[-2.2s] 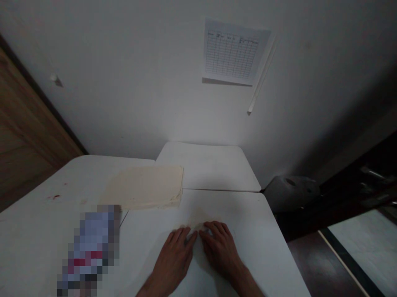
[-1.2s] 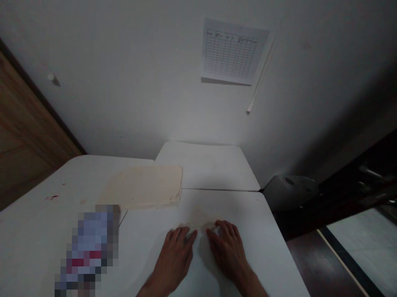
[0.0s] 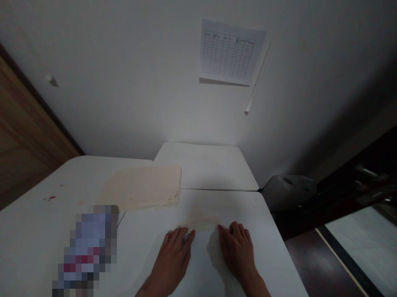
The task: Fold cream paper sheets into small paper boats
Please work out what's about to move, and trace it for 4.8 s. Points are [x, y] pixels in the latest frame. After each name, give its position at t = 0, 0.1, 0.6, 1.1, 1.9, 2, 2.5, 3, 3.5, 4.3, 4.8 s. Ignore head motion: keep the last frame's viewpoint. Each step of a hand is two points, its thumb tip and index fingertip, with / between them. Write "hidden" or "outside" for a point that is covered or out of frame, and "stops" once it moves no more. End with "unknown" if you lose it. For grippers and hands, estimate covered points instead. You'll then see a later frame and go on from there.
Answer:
left hand: [186, 248]/[196, 233] [186, 248]/[195, 233] [186, 250]/[195, 233] [193, 255]/[194, 229] [183, 244]/[184, 227] [182, 236]/[184, 224] [183, 229]/[187, 217] [181, 228]/[188, 219] [180, 236]/[189, 232] [185, 236]/[190, 235] [188, 233]/[189, 238]
right hand: [225, 234]/[220, 227] [225, 234]/[220, 227] [210, 240]/[204, 226] [205, 244]/[200, 228] [224, 235]/[221, 222] [222, 230]/[219, 218] [212, 223]/[209, 209] [216, 222]/[212, 219] [220, 229]/[211, 226] [205, 233]/[199, 232] [198, 233]/[197, 234]

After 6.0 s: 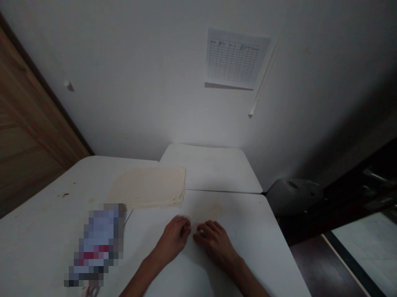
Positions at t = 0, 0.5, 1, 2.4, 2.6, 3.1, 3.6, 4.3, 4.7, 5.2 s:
folded cream paper sheet: [198, 223] [196, 223] [196, 224] [195, 224] [195, 224] [196, 225] [198, 226] [208, 221] [207, 219] [207, 216]
left hand: [188, 229]/[190, 230] [181, 249]/[193, 238] [179, 245]/[187, 233] [178, 246]/[187, 233] [178, 246]/[187, 234] [177, 245]/[186, 233] [176, 243]/[185, 233] [206, 241]/[205, 231] [204, 238]/[204, 233] [211, 235]/[213, 228]
right hand: [198, 241]/[194, 238] [198, 240]/[193, 238] [199, 239]/[194, 239] [199, 239]/[193, 238] [199, 239]/[189, 234] [198, 240]/[194, 238] [213, 233]/[206, 231] [224, 232]/[216, 224] [224, 220]/[221, 208] [221, 219]/[218, 206]

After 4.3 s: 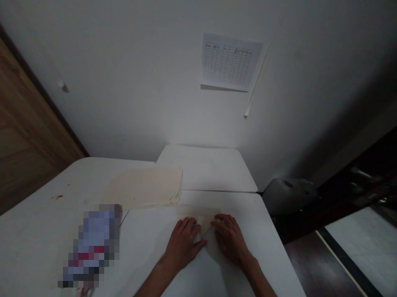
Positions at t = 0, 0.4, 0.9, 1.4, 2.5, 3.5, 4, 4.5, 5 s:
folded cream paper sheet: [204, 220] [204, 219] [204, 215] [203, 214] [203, 215] [201, 216] [200, 216] [195, 219] [195, 228]
left hand: [202, 240]/[201, 230] [200, 238]/[200, 233] [207, 234]/[209, 227] [210, 230]/[211, 233] [207, 224]/[210, 227] [202, 235]/[212, 232] [201, 235]/[212, 234] [201, 232]/[213, 231] [174, 226]/[173, 209]
right hand: [220, 231]/[212, 223] [220, 219]/[217, 208] [217, 218]/[214, 205] [221, 218]/[218, 206] [222, 236]/[212, 226] [220, 237]/[209, 226] [221, 233]/[216, 225] [216, 225]/[215, 211] [215, 224]/[213, 207]

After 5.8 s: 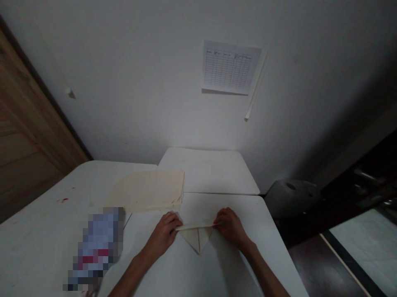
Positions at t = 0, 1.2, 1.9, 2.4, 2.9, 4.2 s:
folded cream paper sheet: [198, 234] [200, 233] [198, 232] [200, 233] [199, 233] [200, 213]
left hand: [177, 227]/[183, 229] [189, 239]/[193, 228] [187, 244]/[192, 230] [179, 235]/[185, 232] [184, 229]/[186, 228] [181, 218]/[184, 219]
right hand: [218, 224]/[215, 225] [211, 227]/[209, 230] [211, 231]/[203, 221] [220, 223]/[217, 219] [214, 222]/[217, 221] [218, 216]/[217, 216]

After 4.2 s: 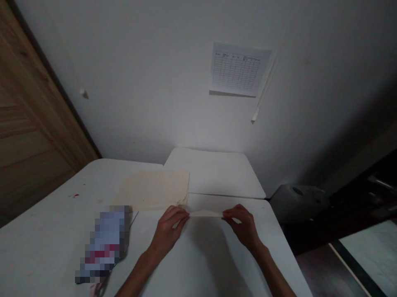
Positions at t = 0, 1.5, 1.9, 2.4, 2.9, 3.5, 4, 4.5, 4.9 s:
folded cream paper sheet: [205, 214] [202, 225] [198, 225] [197, 225] stops
left hand: [187, 218]/[190, 219] [191, 228]/[192, 230] [189, 227]/[191, 219] [188, 228]/[191, 225] [190, 228]/[193, 231] [178, 254]/[193, 238] [182, 256]/[193, 242] [181, 255]/[195, 237] [180, 258]/[194, 241]
right hand: [224, 218]/[222, 218] [211, 234]/[207, 229] [206, 226]/[204, 230] [206, 228]/[199, 228] [205, 230]/[197, 228] [201, 232]/[193, 227] stops

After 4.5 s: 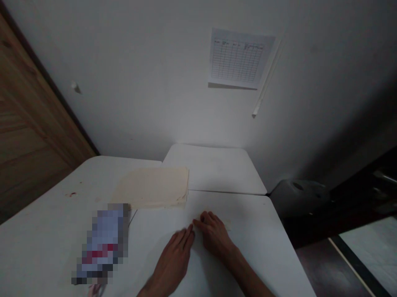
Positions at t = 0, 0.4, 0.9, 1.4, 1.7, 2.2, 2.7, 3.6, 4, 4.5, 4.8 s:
folded cream paper sheet: [195, 221] [194, 222] [196, 225] [206, 222] [212, 218] [213, 214] [214, 217] [215, 218] stops
left hand: [182, 252]/[195, 234] [181, 255]/[194, 238] [185, 252]/[192, 238] [186, 241]/[194, 232] [201, 215]/[205, 212] [208, 219]/[210, 220] [209, 219]/[213, 217] stops
right hand: [203, 229]/[194, 225] [201, 230]/[192, 225] [204, 229]/[194, 222] [226, 224]/[225, 215] [223, 218]/[222, 209] [221, 217]/[218, 204] [221, 216]/[216, 209] [223, 223]/[215, 220] [220, 219]/[214, 217] [226, 224]/[220, 218] [226, 222]/[222, 218]

